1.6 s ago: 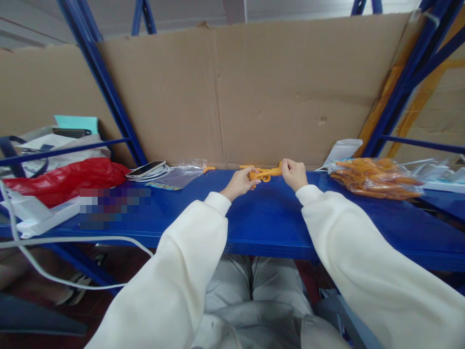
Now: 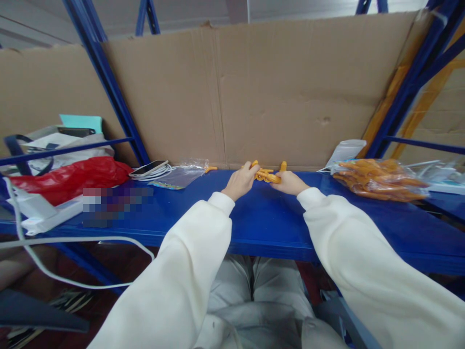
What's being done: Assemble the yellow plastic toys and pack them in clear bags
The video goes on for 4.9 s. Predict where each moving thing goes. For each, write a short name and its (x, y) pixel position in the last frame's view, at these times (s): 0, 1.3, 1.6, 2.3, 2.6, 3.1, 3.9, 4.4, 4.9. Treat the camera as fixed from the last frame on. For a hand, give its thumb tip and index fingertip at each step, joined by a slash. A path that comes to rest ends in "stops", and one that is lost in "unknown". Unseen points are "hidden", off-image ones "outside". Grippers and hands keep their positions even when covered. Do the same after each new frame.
yellow plastic toy with cap: (267, 176) (264, 180) (259, 183) (258, 185) (260, 178) (260, 178) (260, 175) stops
left hand: (251, 174)/(258, 170) (253, 181)/(260, 178) (254, 190)/(255, 188) (254, 195)/(253, 189) (246, 182)/(251, 181) (246, 181)/(250, 178) (245, 177)/(247, 177) (245, 176)/(248, 176) (247, 179)/(249, 179)
right hand: (270, 183)/(271, 184) (269, 183)/(270, 181) (269, 182)/(268, 182) (266, 178)/(264, 180) (264, 184)/(264, 179) (266, 181)/(260, 173) (266, 178)/(267, 169) (265, 170)/(267, 171) (267, 175)/(268, 167)

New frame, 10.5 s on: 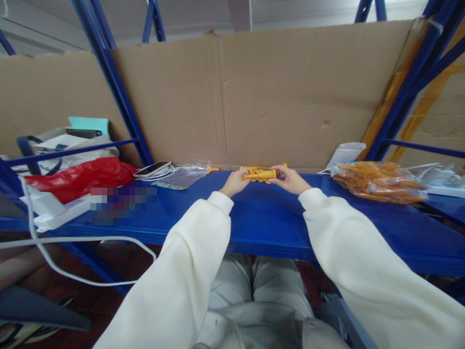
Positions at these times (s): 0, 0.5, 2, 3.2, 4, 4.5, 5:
right hand: (267, 179)/(266, 170) (267, 180)/(266, 168) (264, 170)/(270, 176) (268, 165)/(271, 176) (271, 166)/(275, 170) (280, 166)/(276, 172) (267, 176)/(270, 173)

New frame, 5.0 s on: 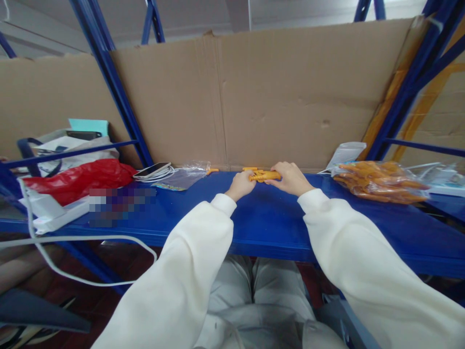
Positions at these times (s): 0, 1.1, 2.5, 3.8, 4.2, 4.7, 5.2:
yellow plastic toy with cap: (264, 175) (264, 179) (262, 179) (263, 181) (259, 181) (260, 190) (257, 194)
left hand: (253, 180)/(255, 180) (255, 181)/(258, 176) (256, 181)/(258, 181) (250, 180)/(253, 178) (243, 181)/(249, 168) (260, 187)/(262, 183) (262, 193)/(256, 194)
right hand: (266, 176)/(269, 174) (270, 181)/(271, 182) (269, 178)/(269, 179) (264, 186)/(264, 181) (260, 189)/(261, 183) (257, 195)/(256, 190) (258, 195)/(252, 192)

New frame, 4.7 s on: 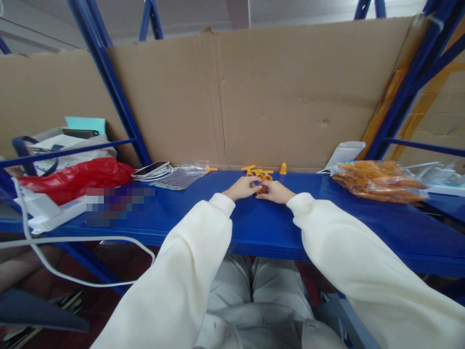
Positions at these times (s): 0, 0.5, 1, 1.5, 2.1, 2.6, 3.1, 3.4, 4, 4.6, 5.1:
yellow plastic toy with cap: (259, 189) (256, 193) (238, 179) (242, 176) stops
yellow plastic stem with spring: (211, 170) (211, 170) (211, 170) (211, 170) (211, 170) (222, 173) (224, 175) (226, 180) (225, 184) (224, 183) (224, 171)
yellow plastic cap: (283, 169) (283, 169) (283, 169) (283, 169) (283, 169) (281, 168) (282, 169) (282, 173) (286, 178) stops
left hand: (259, 186)/(261, 183) (261, 193)/(255, 194) (236, 181)/(240, 178) (237, 176)/(242, 172) (213, 177)/(213, 175) (222, 176)/(227, 176) (223, 179)/(228, 174) (223, 181)/(225, 181) (228, 183)/(228, 182) (223, 186)/(216, 184) (219, 174)/(217, 170)
right hand: (256, 194)/(255, 189) (257, 195)/(251, 191) (264, 191)/(258, 190) (275, 181)/(271, 184) (282, 168)/(280, 159) (281, 171)/(280, 162) (282, 171)/(281, 166) (281, 180)/(280, 179) (282, 184)/(283, 176) (283, 183)/(282, 181) (283, 182)/(280, 176)

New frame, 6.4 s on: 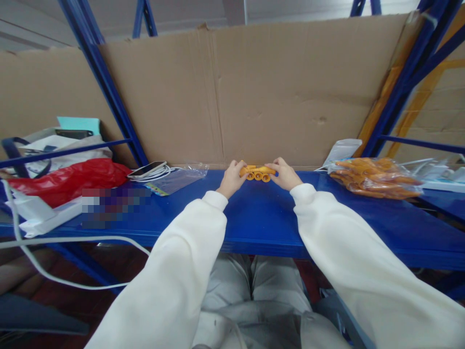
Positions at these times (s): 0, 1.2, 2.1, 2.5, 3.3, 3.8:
yellow plastic cap: (266, 170) (263, 168) (264, 171) (262, 170) (262, 171) (256, 173)
right hand: (270, 173)/(262, 164) (263, 162)/(267, 167) (263, 162)/(267, 174) (261, 168)/(265, 168) (264, 160)/(264, 176) (271, 180)/(271, 185)

